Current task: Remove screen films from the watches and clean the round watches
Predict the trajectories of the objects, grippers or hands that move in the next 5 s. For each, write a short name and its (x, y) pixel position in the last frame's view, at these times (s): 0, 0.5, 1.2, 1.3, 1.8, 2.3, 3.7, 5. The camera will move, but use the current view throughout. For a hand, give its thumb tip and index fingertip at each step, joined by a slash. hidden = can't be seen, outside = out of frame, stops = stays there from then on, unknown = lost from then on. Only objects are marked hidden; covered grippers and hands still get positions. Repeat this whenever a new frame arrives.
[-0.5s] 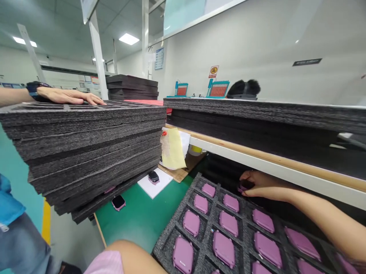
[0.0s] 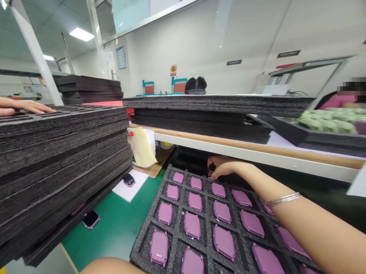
purple smartwatch body: hidden (218, 171) outside outside outside outside outside outside
purple smartwatch body: hidden (214, 170) outside outside outside outside outside outside
purple smartwatch body: (211, 170) (210, 171) outside outside outside outside outside outside
right hand: (206, 170)/(206, 167) (209, 174)/(212, 169) outside/(277, 223) outside/(283, 223) outside/(298, 240) outside/(315, 244) outside/(314, 231) outside/(321, 269)

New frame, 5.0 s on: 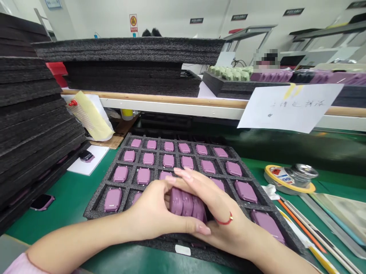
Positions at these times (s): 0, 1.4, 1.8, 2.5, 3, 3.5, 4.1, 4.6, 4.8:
purple smartwatch body: (198, 209) (207, 202) (202, 204) (198, 202) (202, 205) (201, 202) (200, 208) (201, 210) (201, 207)
purple smartwatch body: (187, 205) (196, 196) (191, 198) (187, 202) (191, 204) (190, 202) (189, 207) (190, 209) (191, 209)
purple smartwatch body: (176, 202) (184, 192) (180, 196) (175, 204) (181, 204) (180, 203) (178, 207) (180, 210) (180, 211)
left hand: (215, 236)/(209, 194) (209, 208)/(201, 186) (206, 208)/(198, 185) (209, 228)/(208, 190) (215, 231)/(212, 198) (217, 230)/(213, 205) (212, 228)/(211, 198) (208, 223)/(213, 201) (211, 222)/(217, 204)
right hand: (178, 228)/(188, 171) (182, 209)/(204, 150) (181, 206)/(202, 155) (221, 204)/(204, 153) (206, 187)/(175, 180) (188, 205)/(172, 183) (218, 169)/(184, 163) (209, 192)/(175, 166) (191, 213)/(176, 165)

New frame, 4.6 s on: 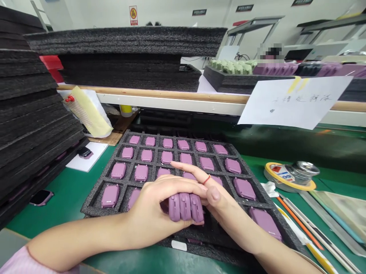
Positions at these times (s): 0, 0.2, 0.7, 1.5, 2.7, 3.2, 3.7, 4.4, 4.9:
purple smartwatch body: (196, 207) (194, 204) (197, 204) (179, 194) (174, 194) (172, 192) (170, 192) (174, 191) (178, 191)
purple smartwatch body: (185, 206) (186, 206) (188, 201) (171, 190) (162, 195) stops
purple smartwatch body: (174, 207) (175, 208) (176, 201) (162, 190) (156, 197) (156, 195) (155, 196) (156, 197) (158, 194)
clear screen film: hidden hidden hidden hidden (177, 193) (189, 173) (175, 193) hidden hidden
left hand: (203, 220)/(208, 198) (206, 220)/(212, 201) (201, 227)/(195, 161) (195, 190)/(198, 188) (170, 166)/(189, 183) (172, 165)/(187, 181) (171, 167)/(185, 183) (175, 165)/(187, 192) (174, 168)/(179, 184)
right hand: (203, 189)/(172, 163) (184, 210)/(173, 162) (172, 217)/(185, 150) (176, 205)/(174, 171) (184, 199)/(186, 161) (200, 189)/(194, 185) (198, 214)/(173, 206) (174, 204)/(177, 176) (172, 204)/(173, 172)

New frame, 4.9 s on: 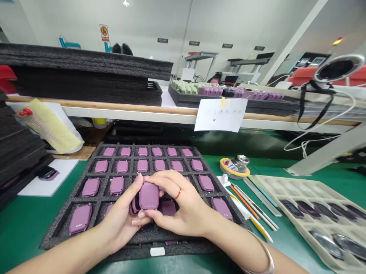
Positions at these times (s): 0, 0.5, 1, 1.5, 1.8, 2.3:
purple smartwatch body: (149, 196) (152, 148) (145, 147) (137, 146) stops
purple smartwatch body: (137, 202) (145, 200) (145, 203) (146, 197) (147, 200) (149, 199)
clear screen film: hidden hidden (146, 203) (146, 197) (148, 198) (161, 164)
left hand: (146, 176)/(153, 191) (157, 189)/(154, 193) (145, 182)/(157, 193) (138, 171)/(152, 197) (142, 173)/(155, 194) (145, 173)/(164, 189)
right hand: (147, 211)/(145, 180) (147, 150)/(150, 146) (134, 150)/(134, 147) (143, 214)/(147, 201) (156, 193)/(157, 199) (175, 172)/(173, 168)

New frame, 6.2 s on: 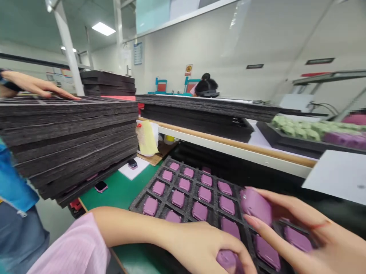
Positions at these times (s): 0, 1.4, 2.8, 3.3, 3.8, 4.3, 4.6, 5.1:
purple smartwatch body: (256, 207) (192, 161) stops
purple smartwatch body: (229, 261) (211, 221) (213, 219) (213, 220) (217, 225) (215, 223) stops
clear screen film: hidden (212, 220) (215, 217) (214, 219) (239, 217) (237, 194) (231, 200) (229, 209)
left hand: outside (215, 195)/(224, 222) (218, 196)/(224, 223) (212, 196)/(217, 221) (218, 198)/(232, 226) (216, 195)/(233, 226) (216, 196)/(233, 224) (216, 196)/(226, 225)
right hand: (249, 213)/(251, 194) (219, 235)/(221, 208) (231, 241)/(218, 226) (215, 230)/(218, 227) (245, 213)/(250, 222) (252, 211)/(254, 206) (249, 219)/(239, 213) (240, 233)/(228, 217)

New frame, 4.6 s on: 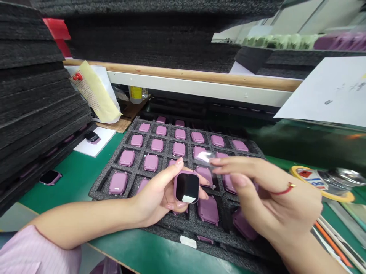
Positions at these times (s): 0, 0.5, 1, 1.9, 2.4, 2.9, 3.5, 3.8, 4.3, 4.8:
purple smartwatch body: (187, 187) (187, 187) (187, 187) (185, 185) (156, 119) (145, 117) stops
clear screen film: (205, 157) (203, 169) (188, 186) hidden hidden hidden hidden hidden hidden hidden
bunch of purple smartwatch bodies: hidden hidden hidden hidden hidden hidden (202, 115) (213, 122) (233, 125) hidden
left hand: (187, 156)/(207, 182) (188, 157)/(200, 186) (191, 157)/(195, 189) (190, 155)/(196, 183) (220, 217)/(206, 216) (222, 237)/(210, 231) (229, 232)/(209, 229) (232, 234)/(210, 230) (230, 235)/(209, 230) (232, 233)/(211, 225)
right hand: (224, 173)/(216, 170) (215, 191)/(204, 184) (194, 207)/(185, 191) (186, 196)/(183, 170) (153, 121)/(157, 116) (174, 118)/(175, 115) (197, 121)/(196, 116) (208, 126)/(206, 122) (226, 127)/(225, 124) unknown

